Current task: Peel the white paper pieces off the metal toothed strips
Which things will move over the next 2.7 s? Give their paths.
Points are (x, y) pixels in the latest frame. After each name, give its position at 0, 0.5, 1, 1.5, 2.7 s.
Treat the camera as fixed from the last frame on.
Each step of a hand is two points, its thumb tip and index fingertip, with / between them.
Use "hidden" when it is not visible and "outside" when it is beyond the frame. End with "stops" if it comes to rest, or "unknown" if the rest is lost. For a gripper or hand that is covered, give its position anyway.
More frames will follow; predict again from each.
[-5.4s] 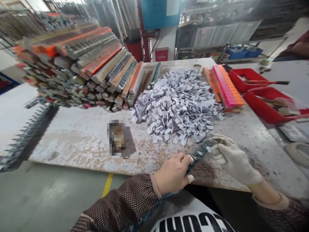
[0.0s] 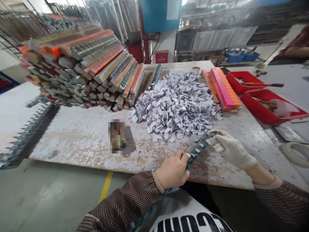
right hand: (215, 141)/(210, 140) (208, 139)/(205, 137) (206, 139)/(203, 137) (205, 139)/(200, 135) (205, 137)/(205, 140)

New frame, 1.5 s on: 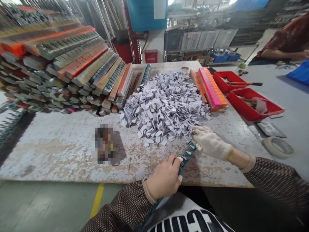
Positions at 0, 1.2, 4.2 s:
right hand: (195, 140)/(190, 136) (195, 139)/(196, 142) (215, 135)/(209, 133)

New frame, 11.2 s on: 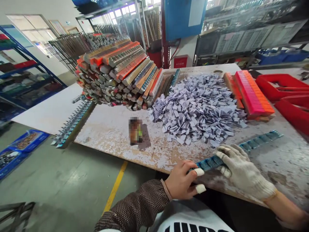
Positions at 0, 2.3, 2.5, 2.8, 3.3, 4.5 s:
teal metal toothed strip: (237, 151) (230, 148) (229, 149) (230, 149) (226, 150) (229, 151)
white paper piece: hidden hidden hidden (205, 172) (205, 164) hidden
left hand: (204, 190)/(202, 175) (209, 176)/(193, 180) (215, 187)/(195, 188) (202, 170)/(187, 175) (190, 178)/(183, 163) (193, 183)/(194, 170)

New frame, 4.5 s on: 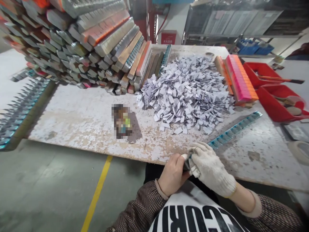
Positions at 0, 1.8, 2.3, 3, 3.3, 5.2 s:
teal metal toothed strip: (225, 138) (238, 135) (236, 137) (229, 136) (224, 137) hidden
white paper piece: hidden (208, 169) (214, 177) (203, 156) hidden hidden
left hand: (187, 170)/(189, 158) (213, 174)/(193, 179) (223, 188)/(200, 189) (198, 173)/(187, 156) (191, 169)/(186, 159) (223, 196)/(210, 195)
right hand: (192, 158)/(189, 158) (209, 160)/(202, 153) (220, 168)/(209, 164) (206, 157)/(208, 163) (200, 154)/(197, 153) unknown

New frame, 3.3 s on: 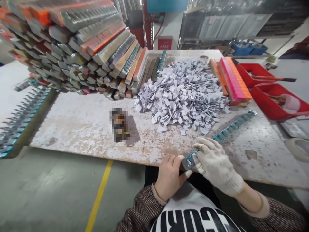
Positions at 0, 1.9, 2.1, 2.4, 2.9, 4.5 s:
white paper piece: hidden (217, 182) (211, 166) (210, 161) (208, 155) hidden
left hand: (190, 171)/(184, 161) (218, 196)/(206, 196) (206, 167)/(192, 173) (214, 179)/(202, 179) (163, 132)/(160, 128) (192, 160)/(193, 159)

